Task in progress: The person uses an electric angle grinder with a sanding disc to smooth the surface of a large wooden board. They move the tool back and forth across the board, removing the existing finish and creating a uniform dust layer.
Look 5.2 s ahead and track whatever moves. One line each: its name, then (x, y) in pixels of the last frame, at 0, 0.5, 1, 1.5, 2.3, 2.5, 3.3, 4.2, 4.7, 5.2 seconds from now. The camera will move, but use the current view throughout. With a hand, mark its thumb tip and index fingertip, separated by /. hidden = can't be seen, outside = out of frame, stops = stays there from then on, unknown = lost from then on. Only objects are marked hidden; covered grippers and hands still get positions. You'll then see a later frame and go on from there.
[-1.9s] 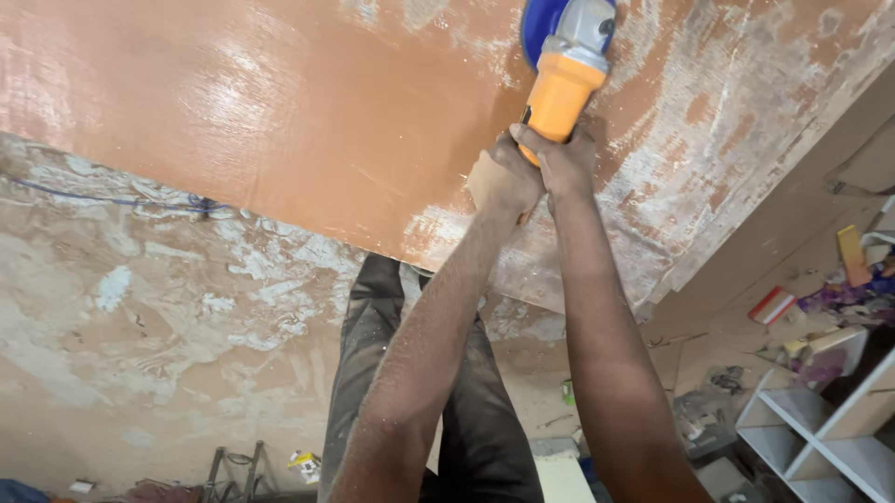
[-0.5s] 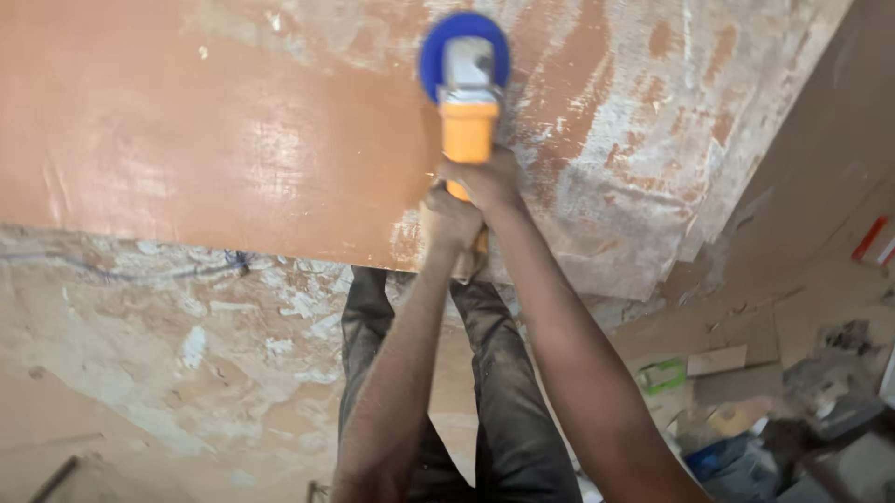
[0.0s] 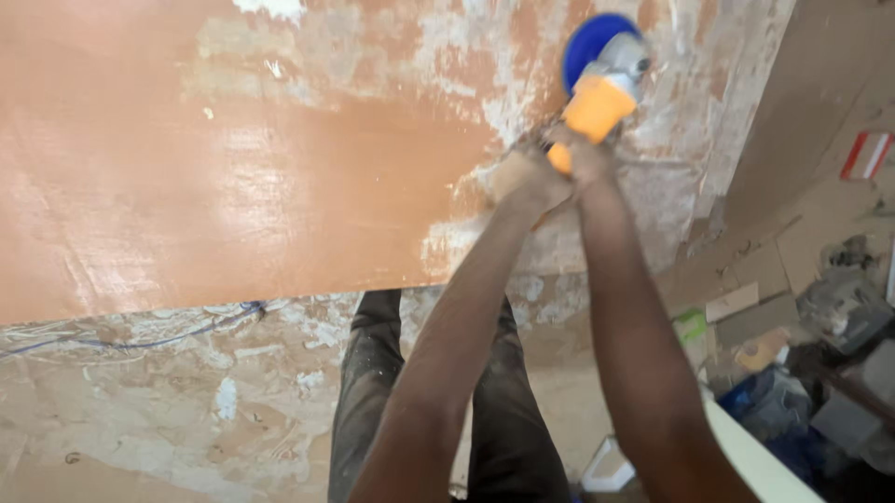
orange angle grinder with blue sanding disc: (598, 103) (508, 73) (462, 183) (541, 222) (323, 208) (371, 194) (227, 185) (284, 324) (187, 348) (319, 340)
left hand: (573, 182)/(541, 148) (515, 158)/(483, 156) (479, 248)/(454, 238) (528, 279)/(506, 236) (362, 273)/(344, 271) (385, 261)/(359, 252) (278, 252)/(261, 250) (329, 362)/(316, 361) (266, 367)/(255, 362) (357, 376)/(339, 377)
right hand: (550, 135)/(558, 127) (476, 116)/(487, 111) (450, 223)/(464, 213) (501, 243)/(507, 238) (310, 260)/(341, 250) (350, 236)/(364, 215) (221, 243)/(259, 229) (251, 376)/(273, 357) (157, 411)/(186, 379) (290, 390)/(309, 370)

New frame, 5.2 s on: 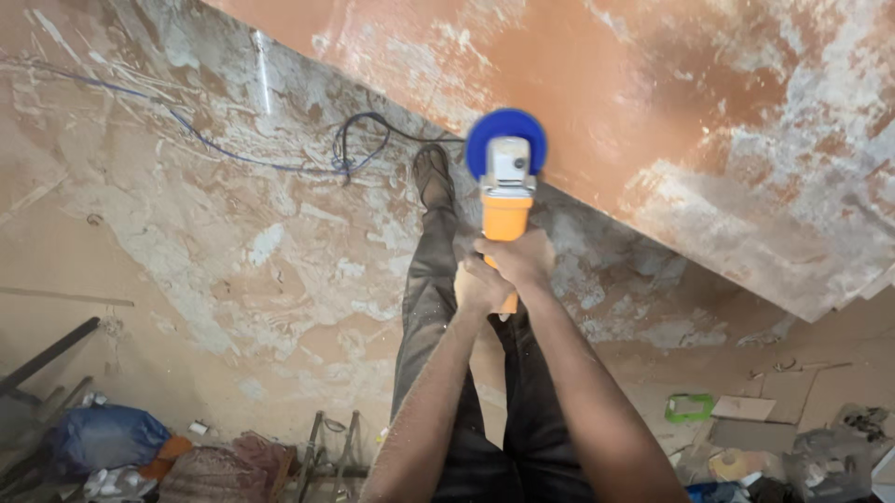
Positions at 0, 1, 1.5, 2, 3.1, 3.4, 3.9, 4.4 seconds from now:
orange angle grinder with blue sanding disc: (506, 212) (546, 255) (510, 244) (543, 236) (510, 226) (565, 242) (587, 229) (536, 190)
left hand: (510, 268)/(484, 263) (531, 308)/(508, 299) (504, 302)/(485, 299) (533, 292)/(501, 285) (521, 282)/(508, 281) (553, 299)/(529, 292) (564, 291)/(541, 286) (522, 253)/(502, 253)
right hand: (477, 240)/(495, 233) (517, 279)/(534, 272) (494, 279)/(510, 269) (522, 265)/(532, 253) (498, 266)/(514, 252) (543, 274)/(553, 262) (559, 260)/(569, 257) (514, 220)/(526, 211)

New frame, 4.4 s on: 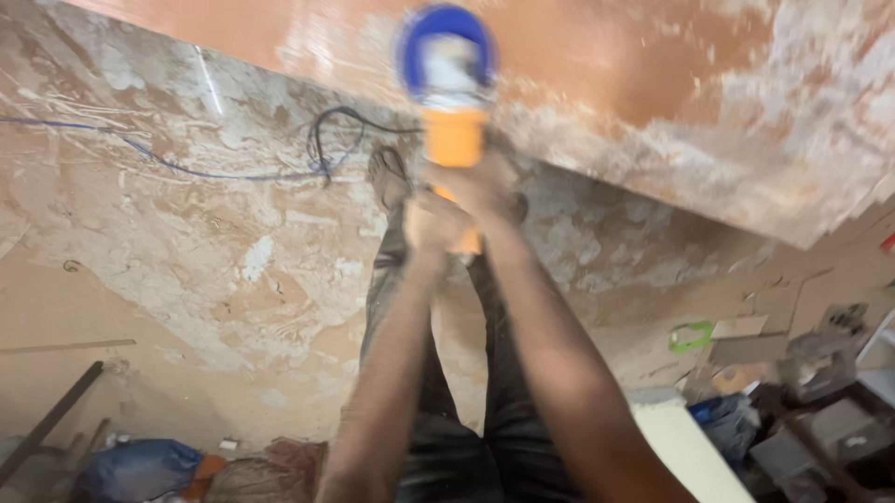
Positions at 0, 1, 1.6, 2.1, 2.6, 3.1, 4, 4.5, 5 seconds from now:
orange angle grinder with blue sanding disc: (453, 129) (505, 105) outside outside (415, 144) (574, 177) (511, 208) (501, 245) (482, 184)
left hand: (462, 204)/(443, 208) (497, 172)/(472, 176) (451, 37)/(416, 54) (491, 47)/(452, 13) (455, 204)/(422, 203) (557, 239)/(527, 208) (498, 274)/(491, 270) (482, 271)/(470, 258) (484, 257)/(468, 254)
right hand: (421, 166)/(437, 154) (467, 139)/(501, 115) (387, 16)/outside (453, 9)/outside (397, 191)/(426, 146) (532, 201)/(544, 190) (478, 236)/(490, 222) (475, 263)/(488, 247) (455, 213)/(470, 197)

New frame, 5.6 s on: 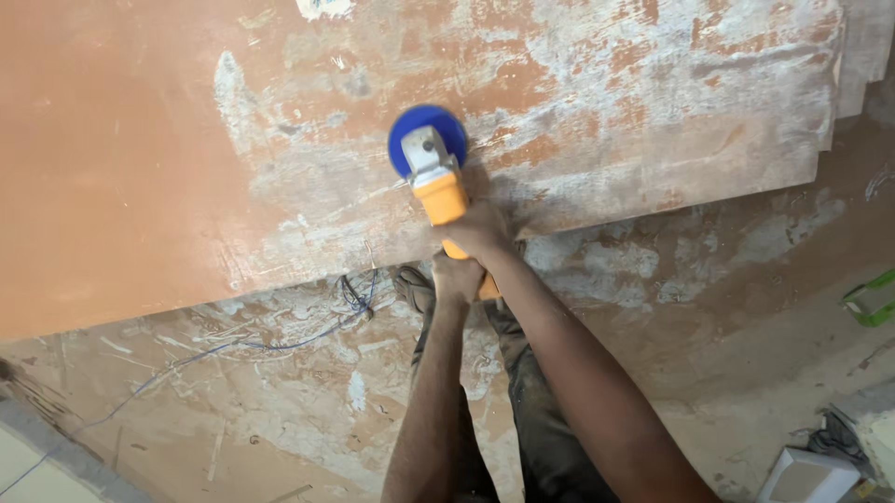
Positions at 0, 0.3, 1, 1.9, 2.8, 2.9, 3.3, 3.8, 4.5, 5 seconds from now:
orange angle grinder with blue sanding disc: (439, 193) (536, 135) (332, 142) (387, 131) (643, 117) (632, 129) (470, 193) (598, 194) (393, 264) (430, 29)
left hand: (490, 258)/(481, 245) (541, 213)/(523, 201) (397, 200)/(390, 194) (426, 192)/(406, 188) (637, 207)/(592, 181) (633, 216)/(584, 187) (517, 253)/(505, 248) (597, 274)/(562, 261) (454, 294)/(441, 290) (480, 111)/(443, 119)
right hand: (435, 234)/(451, 204) (505, 168)/(511, 160) (329, 184)/(352, 165) (373, 169)/(392, 151) (605, 153)/(608, 145) (587, 167)/(596, 161) (465, 230)/(477, 201) (565, 224)/(570, 215) (390, 303)/(400, 278) (437, 85)/(442, 77)

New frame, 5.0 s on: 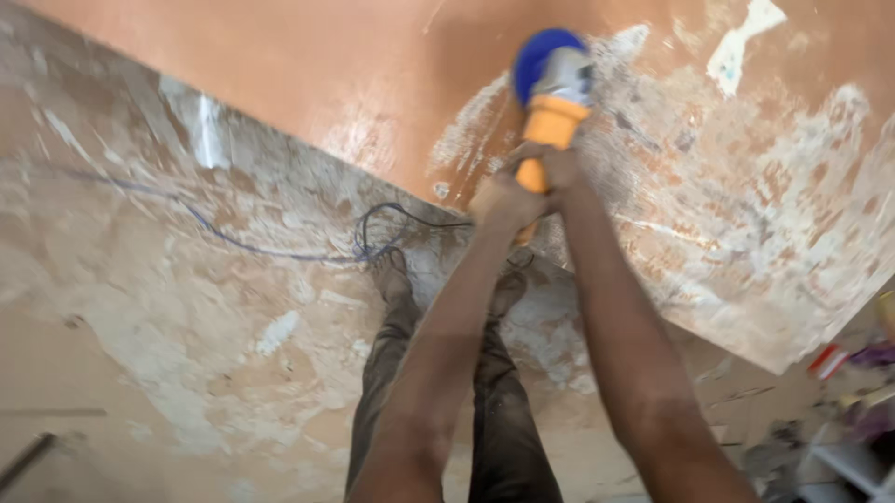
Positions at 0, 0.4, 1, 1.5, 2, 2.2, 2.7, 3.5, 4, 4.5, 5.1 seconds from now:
orange angle grinder with blue sanding disc: (554, 120) (452, 234) (564, 124) (454, 277) (535, 269) (497, 295) (487, 265) (527, 81) (474, 122) (466, 146) (415, 197)
left hand: (553, 206)/(509, 182) (478, 299)/(441, 285) (583, 203)/(528, 191) (498, 326)/(473, 324) (552, 331)/(523, 330) (518, 345)/(491, 331) (503, 323)/(476, 321) (551, 163)/(511, 139) (533, 165)/(505, 160) (512, 203)/(474, 193) (481, 227)/(474, 227)
right hand: (519, 154)/(522, 149) (444, 255)/(449, 244) (539, 165)/(538, 162) (447, 315)/(452, 290) (518, 299)/(522, 287) (484, 328)/(487, 308) (469, 295)/(476, 280) (506, 122)/(509, 119) (479, 168)/(491, 131) (449, 199)/(460, 175) (418, 241)/(422, 223)

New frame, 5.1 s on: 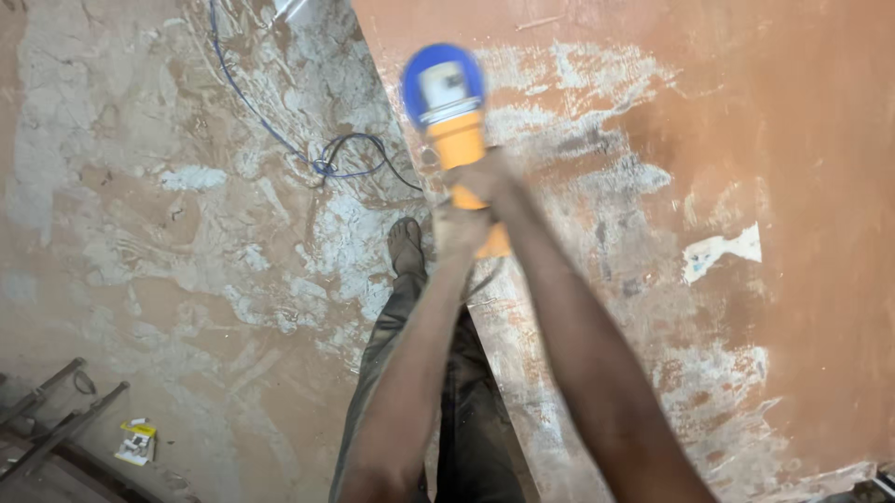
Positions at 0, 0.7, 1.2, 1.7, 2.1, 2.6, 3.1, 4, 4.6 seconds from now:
orange angle grinder with blue sanding disc: (457, 140) (530, 97) (447, 110) (514, 114) (369, 177) (593, 110) (559, 147) (596, 56) outside
left hand: (489, 209)/(480, 205) (543, 170)/(510, 169) (478, 176)/(458, 164) (541, 185)/(522, 166) (440, 224)/(423, 212) (604, 195)/(585, 179) (603, 228)/(589, 207) (618, 138)/(586, 134) (752, 91)/(699, 98)
right hand: (441, 179)/(453, 166) (502, 135)/(519, 130) (427, 146)/(452, 133) (487, 142)/(527, 121) (372, 207)/(394, 191) (560, 133)/(581, 117) (539, 178)/(565, 153) (570, 73)/(629, 50) (712, 4)/outside

